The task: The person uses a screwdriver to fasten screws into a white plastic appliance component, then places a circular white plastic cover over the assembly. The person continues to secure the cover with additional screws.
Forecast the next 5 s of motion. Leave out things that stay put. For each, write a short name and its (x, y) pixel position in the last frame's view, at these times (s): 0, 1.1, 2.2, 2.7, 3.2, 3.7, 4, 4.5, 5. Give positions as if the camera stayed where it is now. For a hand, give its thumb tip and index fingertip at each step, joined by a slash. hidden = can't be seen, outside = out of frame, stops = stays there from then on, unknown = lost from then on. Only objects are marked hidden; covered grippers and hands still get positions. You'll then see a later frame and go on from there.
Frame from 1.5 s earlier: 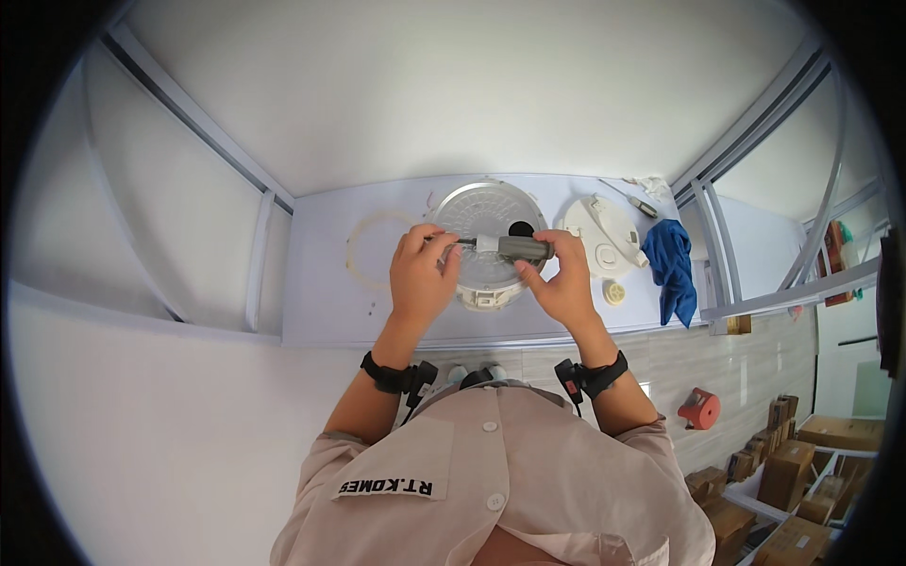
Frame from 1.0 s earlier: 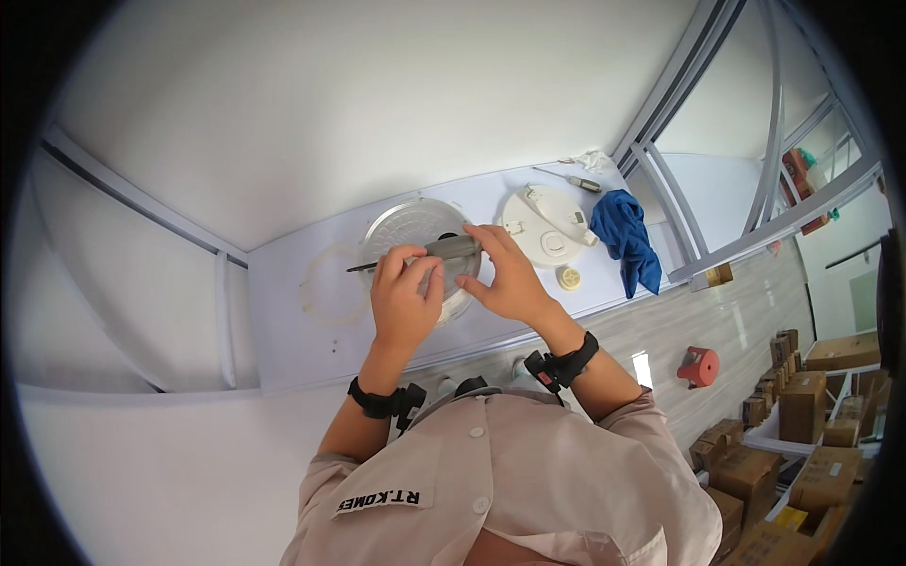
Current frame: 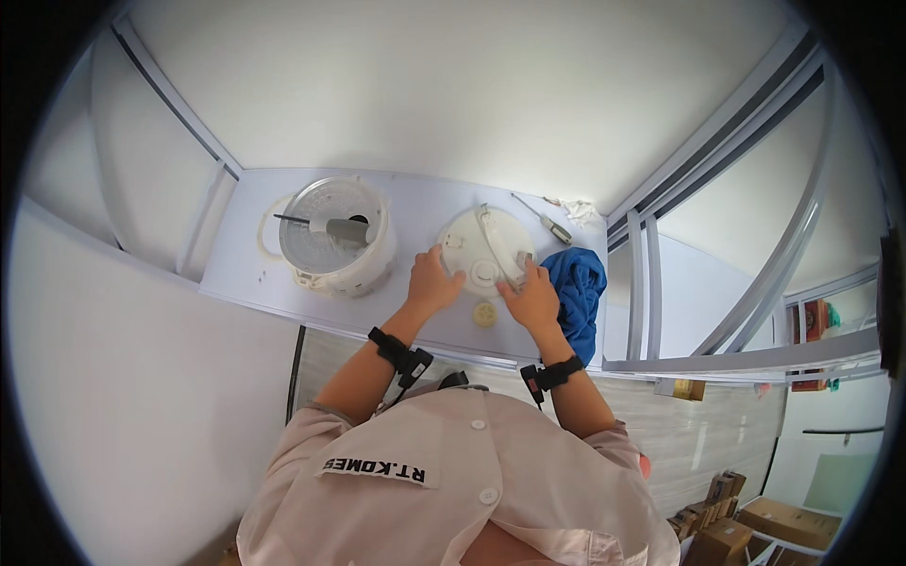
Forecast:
round white plastic cooker lid: (486, 250) (490, 235) (492, 286) (484, 276) (473, 248) (478, 250) (461, 249) (463, 257) (470, 247)
curved white plastic lid handle: (501, 245) (516, 237) (521, 304) (518, 258) (504, 255) (500, 266) (525, 256) (512, 254) (504, 247)
left hand: (463, 275)/(439, 248) (472, 249)/(433, 230) (478, 332)/(484, 293) (437, 278)/(448, 303) (435, 255)/(451, 248) (447, 266)/(452, 251) (447, 280)/(442, 257) (458, 310)/(445, 260) (474, 305)/(457, 249)
right hand: (502, 284)/(524, 262) (522, 276)/(538, 259) (520, 314)/(539, 288) (541, 286)/(543, 254) (529, 291)/(514, 273) (503, 312)/(510, 260) (515, 299)/(526, 245) (499, 301)/(514, 250) (489, 295)/(507, 241)

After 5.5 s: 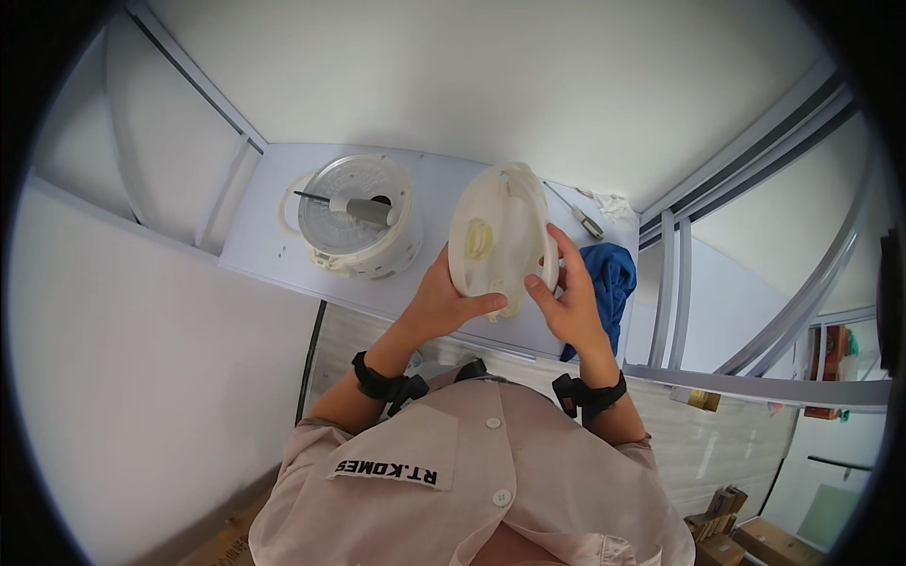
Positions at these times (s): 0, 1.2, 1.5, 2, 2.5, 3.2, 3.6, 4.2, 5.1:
round white plastic cooker lid: (498, 238) (499, 249) (485, 240) (507, 254) (507, 281) (476, 232) (494, 242) (497, 239) (504, 250)
curved white plastic lid handle: (542, 233) (566, 233) (580, 226) (593, 216) (582, 223) (560, 237) (545, 241) (539, 239) (532, 244)
left hand: (504, 301)/(488, 238) (469, 270)/(465, 234) (458, 261)/(453, 224) (466, 272)/(496, 261) (474, 281)/(451, 222) (446, 243)/(441, 235) (486, 297)/(483, 265) (491, 309)/(487, 266) (485, 312)/(479, 257)
right hand: (525, 280)/(546, 228) (555, 286)/(575, 230) (578, 287)/(601, 231) (587, 260)/(600, 229) (566, 282)/(586, 227) (551, 288)/(573, 241) (532, 282)/(555, 239) (528, 278)/(549, 231) (533, 273)/(546, 226)

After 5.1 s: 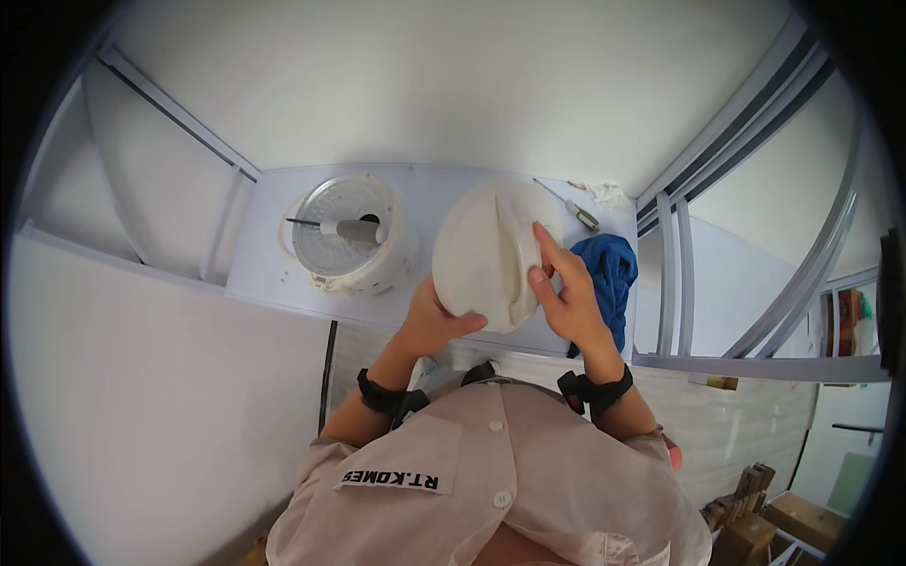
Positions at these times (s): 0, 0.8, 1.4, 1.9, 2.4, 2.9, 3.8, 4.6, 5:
round white plastic cooker lid: (495, 255) (481, 246) (494, 290) (501, 286) (506, 278) (508, 277) (505, 277) (496, 254) (471, 265)
curved white plastic lid handle: (522, 246) (524, 252) (501, 312) (499, 311) (499, 313) (501, 309) (499, 291) (475, 262) hidden
left hand: (483, 318)/(473, 263) (485, 331)/(476, 255) (438, 326)/(439, 256) (450, 305)/(442, 258) (468, 319)/(454, 256) (467, 310)/(457, 252) (444, 269)/(439, 236) (445, 245)/(468, 234) (385, 269)/(441, 244)
right hand: (527, 274)/(535, 226) (516, 262)/(518, 257) (557, 268)/(553, 232) (548, 270)/(546, 257) (548, 275)/(549, 254) (551, 273)/(554, 253) (556, 319)/(558, 269) (505, 317)/(520, 297) (493, 345)/(485, 334)

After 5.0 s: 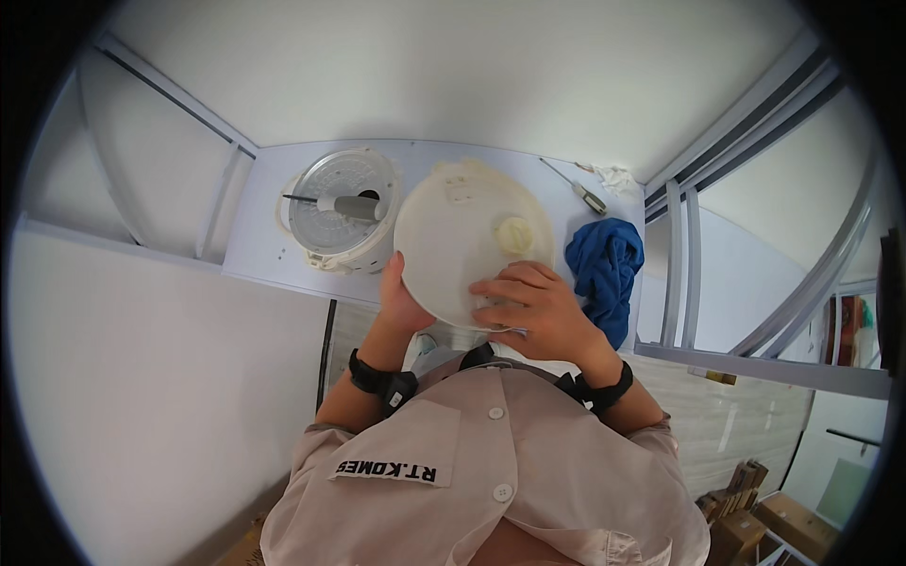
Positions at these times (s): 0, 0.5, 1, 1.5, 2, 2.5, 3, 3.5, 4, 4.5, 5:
round white plastic cooker lid: (473, 245) (478, 261) (495, 249) (514, 250) (576, 259) (570, 275) (554, 268) (551, 275) (543, 267) (524, 261) (524, 266)
small round cream vent cap: hidden hidden hidden hidden (510, 290) hidden hidden hidden hidden (437, 259) (441, 262)
left hand: (383, 247)/(443, 222) (387, 273)/(437, 248) (378, 249)/(453, 235) (424, 237)/(467, 231) (492, 291)/(487, 272) (513, 291)/(507, 276) (504, 281)/(500, 248) (518, 277)/(514, 255) (514, 276)/(508, 258) (445, 270)/(429, 246) (448, 271)/(441, 246)
right hand: (494, 329)/(486, 316) (542, 257)/(555, 230) (540, 261)/(540, 237) (557, 262)/(558, 241) (609, 276)/(611, 253) (608, 292)/(612, 266) (593, 282)/(596, 264) (588, 288)/(593, 271) (582, 278)/(585, 261) (563, 268)/(568, 254) (561, 269)/(565, 257)

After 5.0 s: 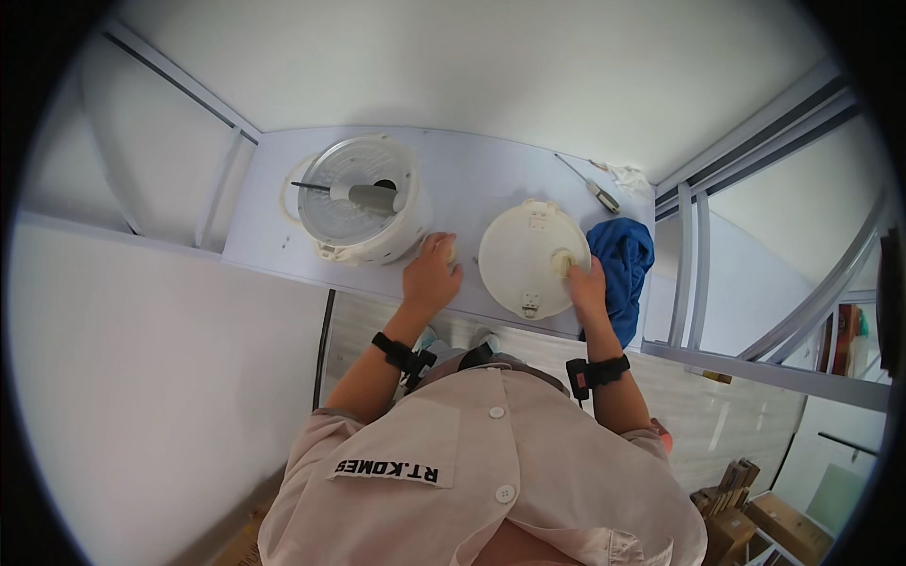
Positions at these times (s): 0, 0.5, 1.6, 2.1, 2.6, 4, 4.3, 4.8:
gray and white electric screwdriver: (355, 194) (355, 194) (355, 194) (355, 194) (355, 194) (355, 194) (358, 195) (386, 189)
left hand: (458, 264)/(452, 238) (477, 266)/(477, 260) (474, 256)/(477, 252) (471, 253)/(475, 250) (464, 250)/(469, 244) (412, 271)/(410, 265) (380, 261)/(384, 262) (349, 250)/(352, 240)
right hand: (570, 265)/(574, 253) (570, 268)/(577, 256) (586, 271)/(597, 259) (579, 266)/(585, 252) (579, 265)/(583, 251) (424, 236)/(429, 205) (390, 213)/(404, 178) (410, 207)/(420, 181)

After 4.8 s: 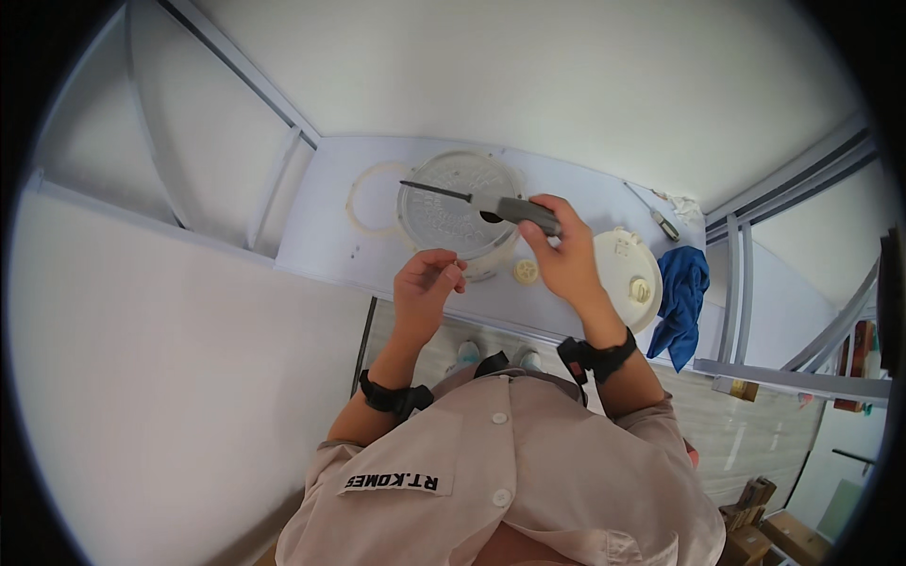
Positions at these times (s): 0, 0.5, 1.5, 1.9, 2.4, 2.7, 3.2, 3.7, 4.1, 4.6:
gray and white electric screwdriver: (508, 208) (656, 298) (704, 350) (692, 345) (680, 338) (679, 337) (676, 336) (677, 330) (675, 327) (677, 323)
small metal screw: hidden (537, 249) (619, 291) hidden hidden hidden hidden hidden hidden hidden
left hand: (452, 266)/(454, 256) (523, 244)/(533, 245) (616, 290)/(617, 284) (605, 326)/(610, 317) (594, 348)/(610, 320) (588, 346)/(606, 318) (589, 342)/(605, 318) stops
right hand: (522, 228)/(530, 203) (657, 312)/(666, 291) (701, 361)/(708, 343) (691, 347)/(701, 340) (677, 341)/(693, 335) (672, 339)/(690, 332) (666, 338)/(686, 331) (663, 339)/(685, 319) (660, 331)/(681, 310) (661, 328)/(682, 305)

